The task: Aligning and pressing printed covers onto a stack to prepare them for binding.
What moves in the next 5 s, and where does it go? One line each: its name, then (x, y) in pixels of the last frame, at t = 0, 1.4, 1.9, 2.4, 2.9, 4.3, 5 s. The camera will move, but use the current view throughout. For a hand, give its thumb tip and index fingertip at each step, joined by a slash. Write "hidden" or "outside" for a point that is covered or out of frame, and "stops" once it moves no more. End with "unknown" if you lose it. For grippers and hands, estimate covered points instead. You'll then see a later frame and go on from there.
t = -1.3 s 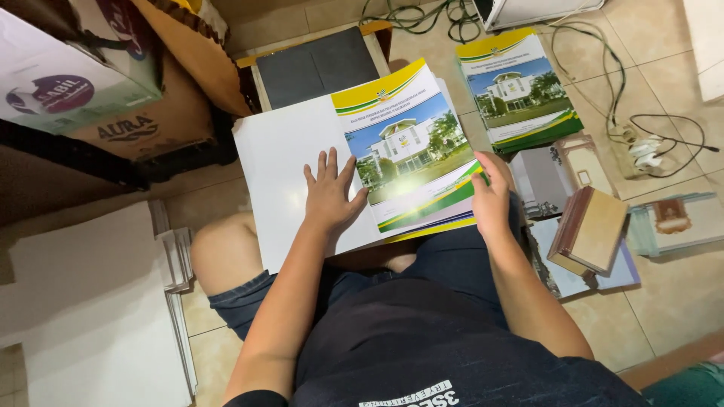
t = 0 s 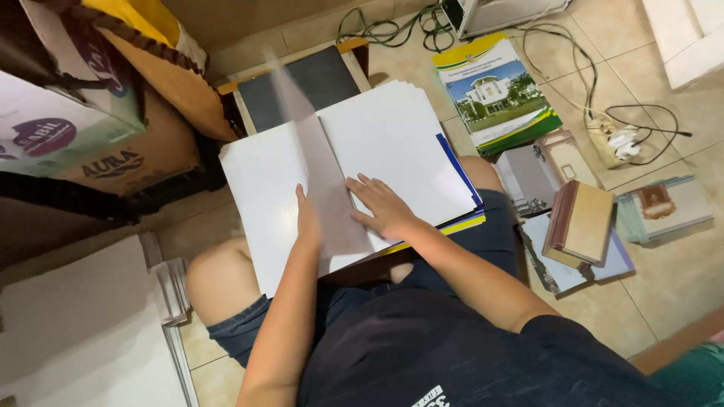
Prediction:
left hand: (331, 209)/(333, 182) (334, 177)/(330, 151) (331, 174)/(323, 152) (324, 172)/(318, 152) (324, 173)/(319, 154) (324, 174)/(319, 155) (328, 180)/(322, 158)
right hand: (349, 209)/(347, 183) (347, 218)/(344, 188) (348, 204)/(341, 180) (346, 205)/(337, 178) (342, 192)/(331, 167) (339, 185)/(333, 160) (347, 190)/(336, 169)

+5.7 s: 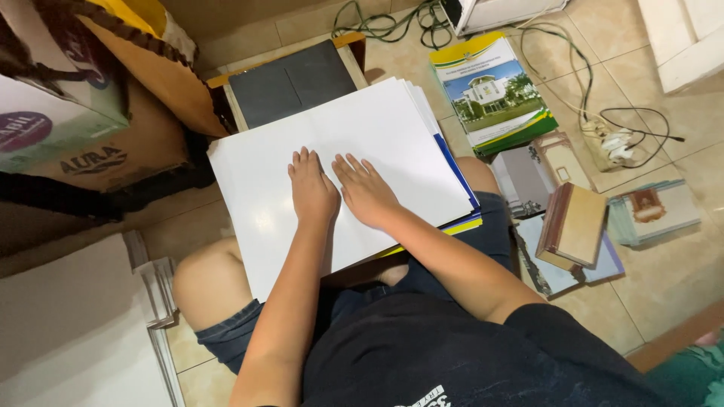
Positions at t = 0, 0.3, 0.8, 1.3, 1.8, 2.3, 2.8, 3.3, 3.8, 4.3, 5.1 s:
right hand: (344, 187)/(334, 165) (334, 171)/(325, 149) (343, 190)/(333, 168) (342, 187)/(333, 165) (338, 184)/(328, 162) (335, 173)/(325, 152) (340, 188)/(329, 166) (343, 192)/(333, 169) (337, 181)/(327, 160) (333, 171)/(323, 150) (337, 181)/(327, 160)

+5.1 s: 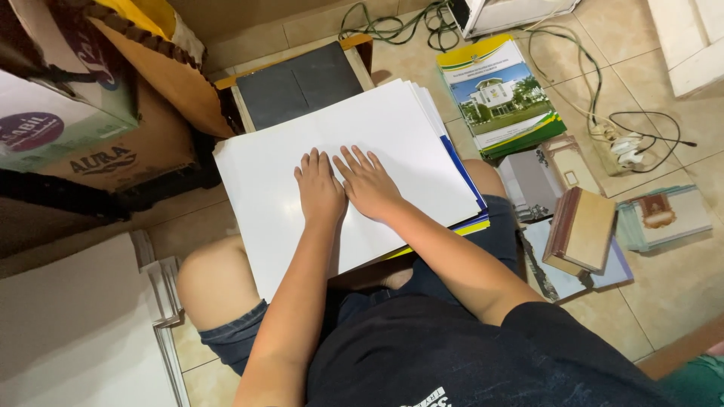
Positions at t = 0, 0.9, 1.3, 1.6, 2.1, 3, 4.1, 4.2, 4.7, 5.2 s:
left hand: (329, 178)/(324, 156) (325, 177)/(325, 156) (323, 176)/(323, 156) (323, 177)/(322, 156) (323, 178)/(322, 157) (326, 179)/(323, 158) (325, 180)/(323, 158) (326, 180)/(323, 158) (324, 182)/(322, 159) (342, 169)/(329, 148)
right hand: (345, 181)/(335, 160) (353, 295)/(363, 293) (321, 291)/(340, 300) (323, 289)/(339, 296) (368, 289)/(378, 293) (342, 292)/(350, 292) (357, 209)/(345, 185) (359, 214)/(346, 189) (330, 147)/(320, 127) (366, 156)/(363, 138)

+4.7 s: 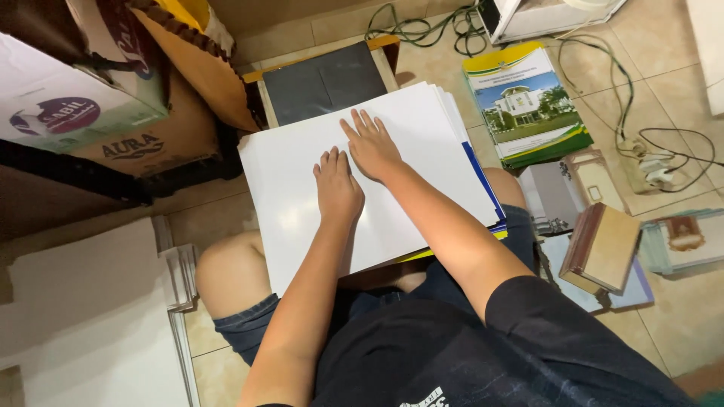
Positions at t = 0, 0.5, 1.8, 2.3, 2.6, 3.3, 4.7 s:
left hand: (344, 179)/(343, 156) (363, 166)/(351, 145) (365, 146)/(352, 127) (342, 172)/(333, 145) (344, 173)/(336, 147) stops
right hand: (352, 144)/(343, 123) (389, 155)/(387, 136) (389, 160)/(389, 142) (367, 207)/(362, 179) (360, 188)/(352, 164) (364, 205)/(357, 179) (368, 157)/(356, 138)

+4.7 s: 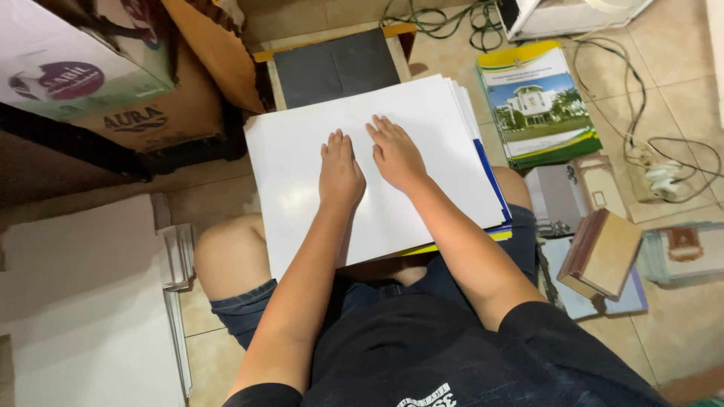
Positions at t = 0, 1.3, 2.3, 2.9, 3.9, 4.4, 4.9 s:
left hand: (350, 161)/(346, 138) (378, 140)/(363, 118) (376, 137)/(364, 115) (386, 175)/(378, 151) (388, 147)/(377, 124) (386, 153)/(373, 131) (386, 132)/(375, 111)
right hand: (378, 147)/(367, 126) (406, 155)/(399, 133) stops

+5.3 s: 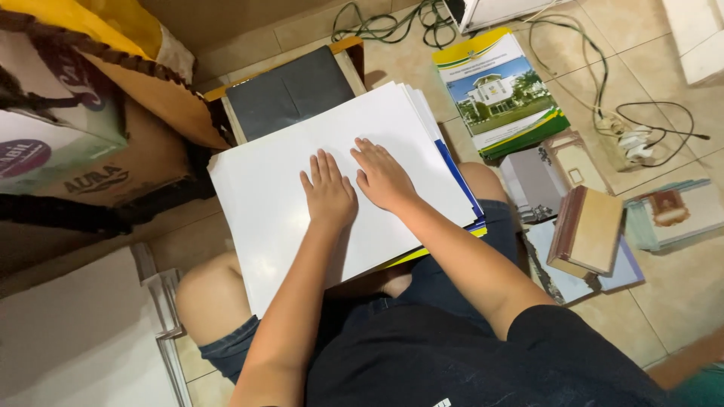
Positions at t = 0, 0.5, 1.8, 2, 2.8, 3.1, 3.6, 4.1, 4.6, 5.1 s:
left hand: (344, 179)/(329, 158) (334, 156)/(318, 138) (360, 194)/(346, 173) (344, 165)/(331, 144) (320, 178)/(314, 153) (322, 177)/(315, 154) (321, 179)/(315, 157) (321, 179)/(313, 157) (321, 180)/(316, 157) (321, 159)/(311, 137)
right hand: (362, 171)/(354, 151) (363, 172)/(355, 152) (360, 175)/(353, 154) (362, 175)/(354, 155) (348, 216)/(341, 187) (342, 196)/(329, 172) (342, 205)/(333, 183) (339, 200)/(329, 177) (333, 185)/(325, 161) (357, 171)/(359, 148)

